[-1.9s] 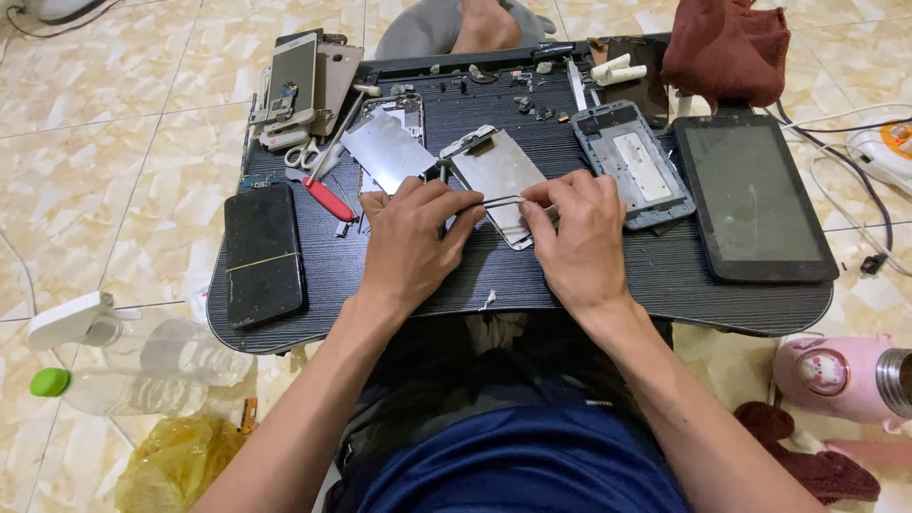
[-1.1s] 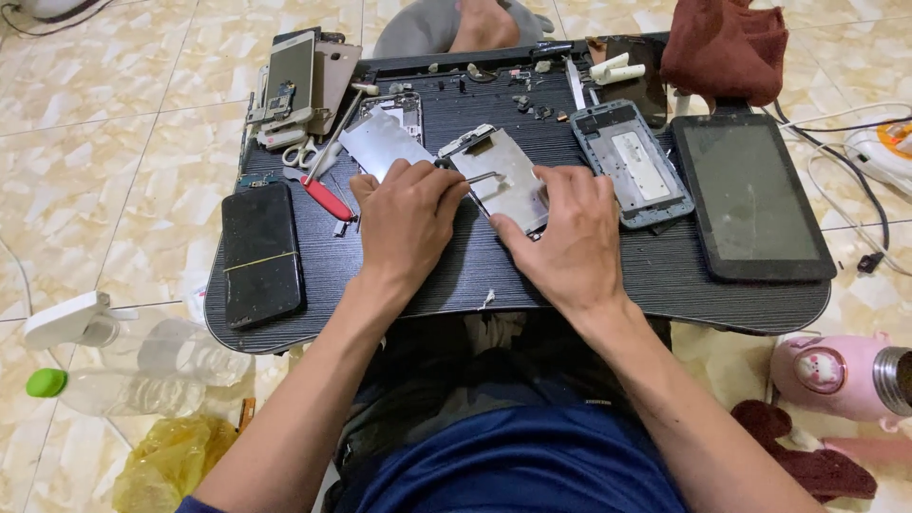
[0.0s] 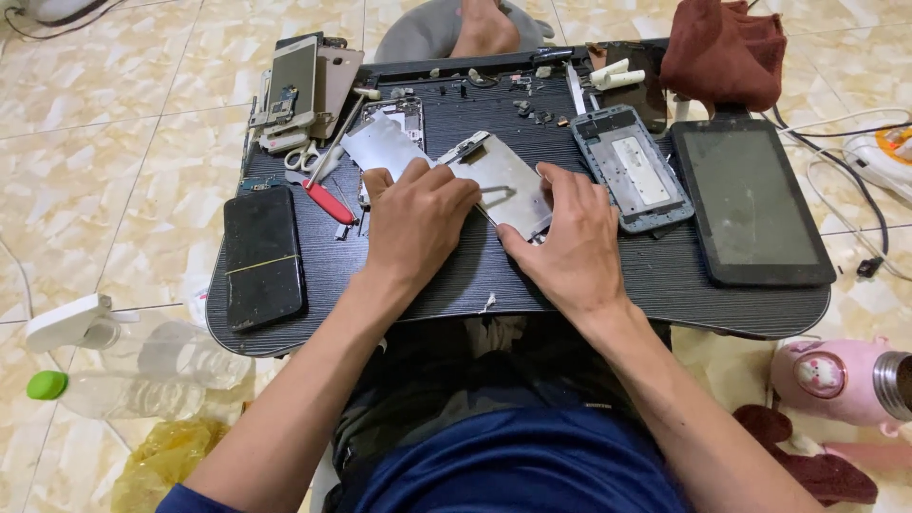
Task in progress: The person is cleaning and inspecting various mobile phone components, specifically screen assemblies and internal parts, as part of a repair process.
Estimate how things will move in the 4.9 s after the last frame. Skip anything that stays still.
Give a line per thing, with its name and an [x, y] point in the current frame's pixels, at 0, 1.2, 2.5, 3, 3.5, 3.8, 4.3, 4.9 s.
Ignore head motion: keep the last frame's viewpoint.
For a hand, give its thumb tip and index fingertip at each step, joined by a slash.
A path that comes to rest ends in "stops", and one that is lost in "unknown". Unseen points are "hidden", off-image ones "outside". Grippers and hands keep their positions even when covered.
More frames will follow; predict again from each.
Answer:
metal tweezers with cotton wad: [482, 191] [458, 163] [460, 188] [464, 199] [450, 182] [446, 183] [469, 200] [446, 184]
silver backlight panel with black flex cable: [504, 185] [519, 161] [490, 186] stops
white-framed phone screen assembly: [493, 192] [504, 250] stops
left hand: [484, 183]/[473, 196] [459, 167]/[458, 168] [458, 186]/[455, 189] [459, 195]/[460, 199] [449, 179]/[447, 182] [444, 182]/[443, 186] [464, 199]/[464, 202] [442, 185]/[441, 190]
right hand: [499, 231]/[539, 170] [540, 179]/[544, 160] [527, 190]/[522, 165] stops

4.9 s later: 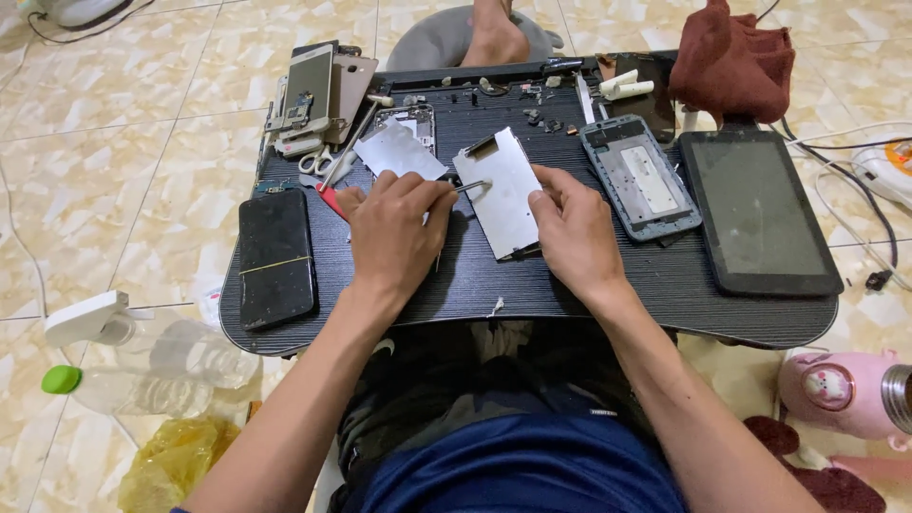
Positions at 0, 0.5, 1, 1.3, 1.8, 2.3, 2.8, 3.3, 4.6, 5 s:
metal tweezers with cotton wad: [457, 190] [479, 204] [473, 208] [479, 203] [457, 180] [469, 194] [454, 208] [450, 195] [446, 202] [464, 232]
silver backlight panel with black flex cable: [502, 192] [499, 194] [499, 194] [497, 195] [527, 169] [517, 195] [510, 202] stops
left hand: [454, 190]/[452, 195] [475, 199]/[474, 205] [468, 207]/[468, 207] [475, 198]/[476, 208] [452, 184]/[454, 184] [470, 193]/[469, 193] [453, 205]/[454, 208] [444, 193]/[442, 197] [439, 204]/[438, 210] [454, 229]/[455, 234]
right hand: [539, 198]/[532, 172] [536, 200]/[527, 175] [538, 198]/[528, 172] [536, 200]/[527, 174] [557, 188]/[563, 161] [551, 200]/[547, 179] stops

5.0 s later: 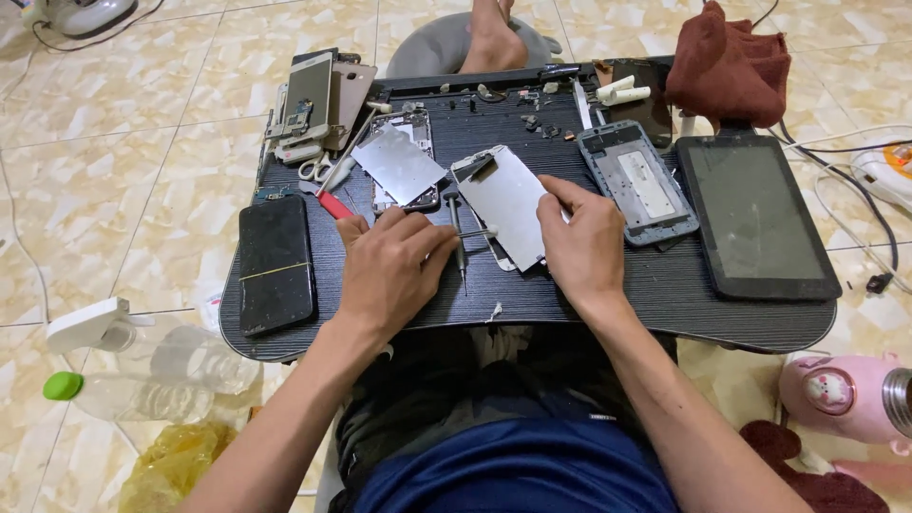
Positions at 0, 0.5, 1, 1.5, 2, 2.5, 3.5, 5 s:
metal tweezers with cotton wad: [462, 237] [468, 241] [476, 185] [475, 167] [473, 165] [479, 164] [480, 167] [481, 183]
silver backlight panel with black flex cable: [506, 207] [504, 205] [510, 207] [512, 207] [511, 209] [513, 211] [511, 213] [520, 192]
left hand: [453, 233]/[454, 238] [462, 241]/[461, 245] [471, 187]/[469, 194] [471, 165]/[469, 170] [474, 163]/[460, 173] [475, 154]/[475, 169] [473, 165]/[471, 173] [482, 186]/[478, 187]
right hand: [550, 202]/[542, 179] [550, 199]/[539, 179] [548, 200]/[536, 179] [548, 200]/[538, 179] [548, 200]/[538, 179] [546, 200]/[539, 181] [547, 201]/[537, 184] [527, 201]/[565, 157]

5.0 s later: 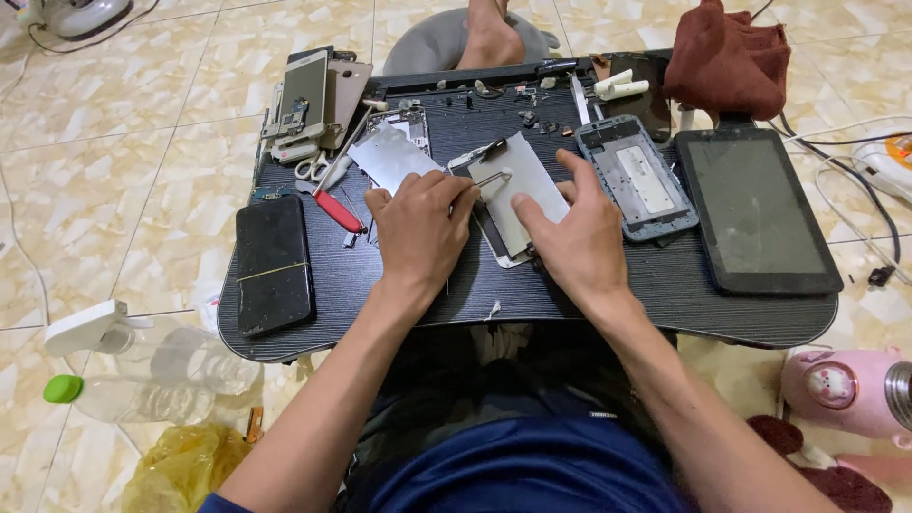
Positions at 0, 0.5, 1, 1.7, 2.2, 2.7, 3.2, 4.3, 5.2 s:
metal tweezers with cotton wad: [477, 184] [478, 187] [480, 188] [492, 200] [504, 188] [504, 177] [508, 174] [518, 226] [501, 235]
white-framed phone screen assembly: [490, 218] [488, 214] [488, 211] [498, 214] [505, 223] [506, 224] [505, 226] [460, 192] [481, 206]
left hand: [478, 186]/[474, 188] [475, 190]/[474, 191] [474, 189]/[475, 191] [483, 199]/[480, 204] [496, 190]/[493, 197] [498, 178]/[495, 184] [501, 174]/[500, 181] [508, 227]/[506, 228] [487, 230]/[487, 234]
right hand: [524, 202]/[561, 157] [502, 234]/[552, 165] [503, 241]/[558, 161] [511, 244]/[566, 162] [513, 244]/[570, 157] [513, 245]/[573, 156] stops

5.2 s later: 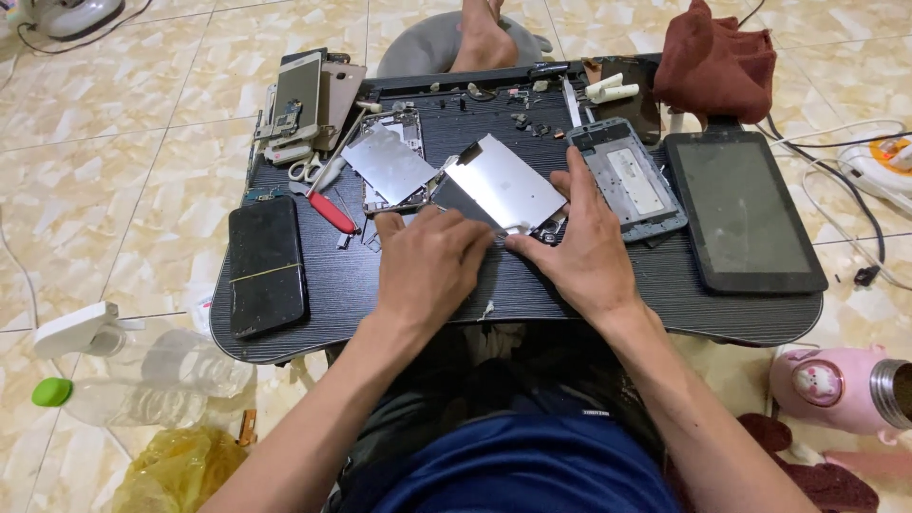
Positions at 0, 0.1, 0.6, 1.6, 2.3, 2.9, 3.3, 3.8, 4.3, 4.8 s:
metal tweezers with cotton wad: [497, 232] [473, 199] [463, 210] [455, 192] [517, 219] [503, 216] [505, 178] [513, 197] [529, 200] [528, 196]
white-framed phone screen assembly: [477, 204] [486, 212] [483, 210] [485, 210] [452, 189] [449, 183] [492, 220] [501, 230] [548, 233] [549, 232]
black precision screwdriver: [456, 282] [456, 282] [458, 274] [444, 253] [388, 268] [365, 282] [370, 270] [378, 254] [385, 250] [385, 250]
left hand: [483, 228]/[483, 231] [463, 199]/[461, 205] [454, 209]/[453, 217] [450, 187]/[449, 195] [506, 221]/[506, 223] [495, 217]/[492, 218] [500, 178]/[495, 179] [505, 194]/[502, 199] [526, 198]/[515, 201] [526, 197]/[511, 203]

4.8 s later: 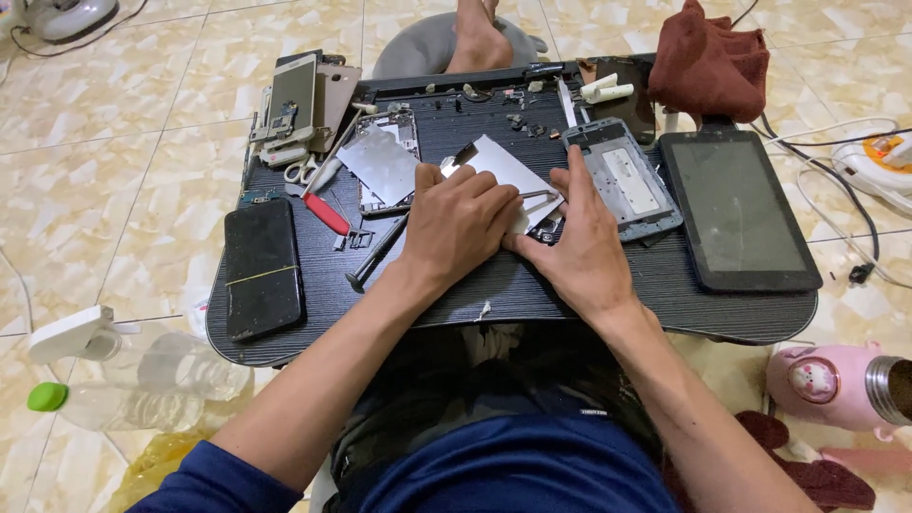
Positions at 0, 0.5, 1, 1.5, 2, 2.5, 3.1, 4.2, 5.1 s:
metal tweezers with cotton wad: [523, 195] [495, 173] [470, 148] [452, 152] [428, 153] [440, 157] [467, 178] [488, 215] [444, 205]
silver backlight panel with black flex cable: [507, 178] [512, 186] [507, 189] [504, 188] [508, 181] [534, 147] [534, 177] [516, 195] [516, 195]
white-framed phone screen assembly: [544, 231] [494, 223] [486, 213] [481, 211] [479, 204] [494, 201] [491, 205] [479, 201] [481, 213]
left hand: [522, 196]/[506, 203] [496, 170]/[486, 181] [470, 137]/[461, 156] [452, 146]/[429, 177] [430, 158]/[425, 164] [439, 161]/[437, 161] [464, 182]/[464, 181] [486, 214]/[479, 220] [437, 203]/[438, 207]
right hand: [508, 242]/[576, 151] [505, 244]/[576, 151] [504, 244]/[576, 151] [504, 242]/[573, 151] [509, 228]/[577, 146] [567, 170]/[559, 187] [591, 178]/[576, 190] [574, 192]/[558, 204] [573, 195]/[559, 203]

